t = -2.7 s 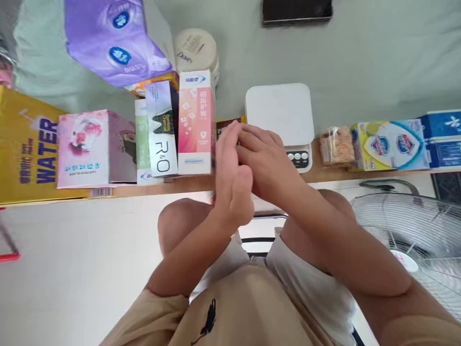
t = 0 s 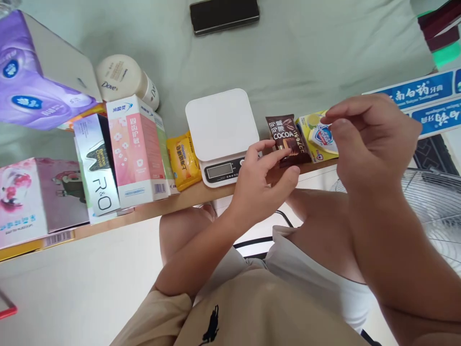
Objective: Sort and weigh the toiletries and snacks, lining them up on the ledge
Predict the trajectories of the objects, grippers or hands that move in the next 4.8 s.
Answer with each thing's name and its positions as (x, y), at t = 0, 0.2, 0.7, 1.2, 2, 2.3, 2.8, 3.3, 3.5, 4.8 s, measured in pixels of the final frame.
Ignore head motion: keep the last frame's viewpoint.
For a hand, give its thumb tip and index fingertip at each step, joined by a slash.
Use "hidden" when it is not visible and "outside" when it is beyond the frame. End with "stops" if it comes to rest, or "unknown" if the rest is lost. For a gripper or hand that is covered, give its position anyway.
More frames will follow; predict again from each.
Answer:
yellow soap packet: (184, 161) (184, 161) (184, 161) (184, 161) (193, 151) (223, 130) (220, 130) (226, 133) (218, 136) (264, 134)
left hand: (297, 167)/(293, 154) (306, 171)/(298, 151) (203, 195)/(208, 171) (132, 229)/(164, 192) (168, 252)/(185, 216) (199, 207)/(211, 181) (224, 166)/(223, 139) (224, 165)/(223, 146) (221, 165)/(213, 143) (272, 194)/(272, 172)
right hand: (334, 125)/(321, 121) (342, 122)/(327, 117) (223, 162)/(210, 149) (177, 182)/(172, 156) (197, 180)/(170, 144) (219, 156)/(205, 115) (223, 173)/(219, 139) (230, 144)/(228, 116) (222, 147)/(218, 122) (264, 141)/(263, 136)

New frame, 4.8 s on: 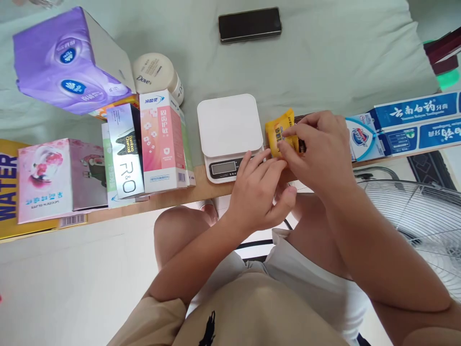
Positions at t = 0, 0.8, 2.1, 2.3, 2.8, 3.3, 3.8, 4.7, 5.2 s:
pink toothpaste box: (160, 140) (160, 140) (163, 140) (179, 125) (237, 124) (235, 128) (243, 107) (407, 94) (418, 98)
left hand: (291, 187)/(289, 168) (154, 188)/(164, 168) (164, 204)/(175, 170) (178, 203)/(187, 165) (243, 193)/(251, 150) (232, 160)/(221, 130) (245, 160)/(244, 118) (415, 86)/(438, 82) (449, 89)/(432, 90)
right hand: (282, 140)/(281, 135) (177, 176)/(174, 160) (182, 177)/(171, 139) (197, 171)/(187, 134) (245, 167)/(228, 144) (242, 173)/(236, 137) (248, 179)/(235, 146) (408, 128)/(406, 114) (396, 138)/(377, 136)

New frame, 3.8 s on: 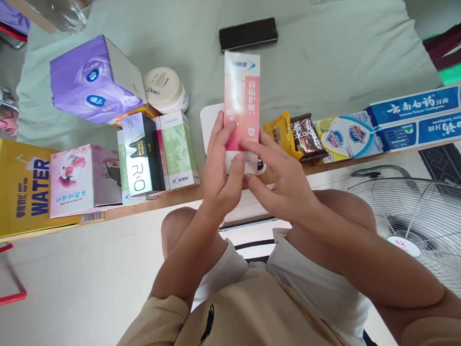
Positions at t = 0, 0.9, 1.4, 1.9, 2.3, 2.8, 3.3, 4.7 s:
pink toothpaste box: (242, 111) (403, 91) (415, 95) (401, 96) stops
green toothpaste box: (176, 149) (176, 149) (176, 149) (176, 149) (176, 149) (176, 149) (188, 160) (232, 123)
left hand: (241, 158)/(239, 121) (411, 82)/(433, 77) (446, 83)/(428, 85) outside (214, 153)/(215, 127) (170, 207)/(177, 176) (186, 202)/(170, 174) (199, 171)/(204, 149)
right hand: (246, 175)/(234, 146) (403, 124)/(401, 110) (390, 134)/(373, 133) (401, 132)/(361, 143) (226, 200)/(215, 198) (193, 195)/(177, 185) (200, 203)/(190, 183) (252, 168)/(238, 132)

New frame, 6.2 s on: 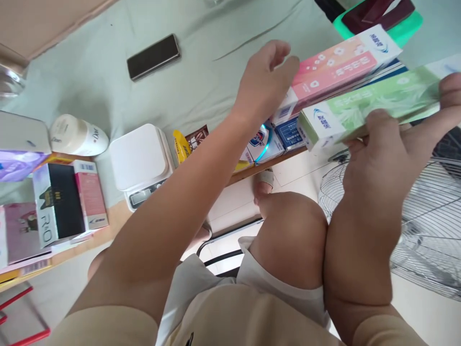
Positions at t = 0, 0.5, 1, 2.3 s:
left hand: (290, 67)/(295, 63) (290, 77)/(300, 81) (260, 78)/(273, 63) (96, 309)/(134, 298)

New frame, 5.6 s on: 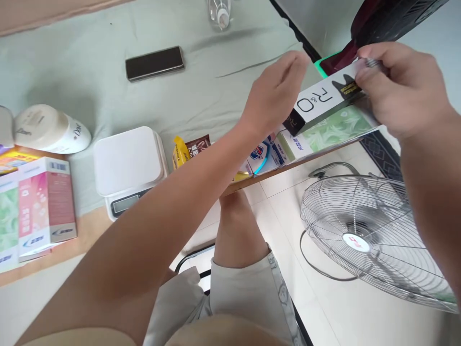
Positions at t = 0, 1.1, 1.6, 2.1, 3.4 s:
silver and black R&O toothpaste box: (330, 95) (188, 150) hidden hidden hidden
pink toothpaste box: (40, 209) (40, 209) (40, 209) (20, 240) (40, 191)
left hand: (294, 64)/(311, 75) (10, 280)/(65, 258) outside (23, 316)/(1, 270) (41, 279)/(68, 212)
right hand: (410, 75)/(428, 100) (172, 274)/(158, 265) (71, 260)/(35, 240) (88, 276)/(66, 248) (135, 235)/(107, 202)

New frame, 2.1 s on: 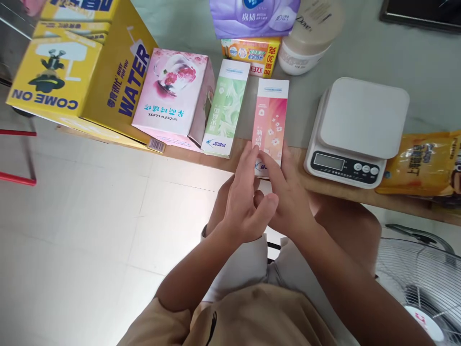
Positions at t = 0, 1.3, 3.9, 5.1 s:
pink toothpaste box: (270, 127) (451, 98) hidden hidden
green toothpaste box: (226, 108) (226, 108) (226, 108) (253, 144)
left hand: (270, 199)/(257, 145) (383, 191)/(377, 133) (291, 197)/(290, 195) unknown
right hand: (255, 189)/(257, 154) (385, 193)/(421, 149) (367, 250)/(377, 237) (253, 207)/(241, 179)

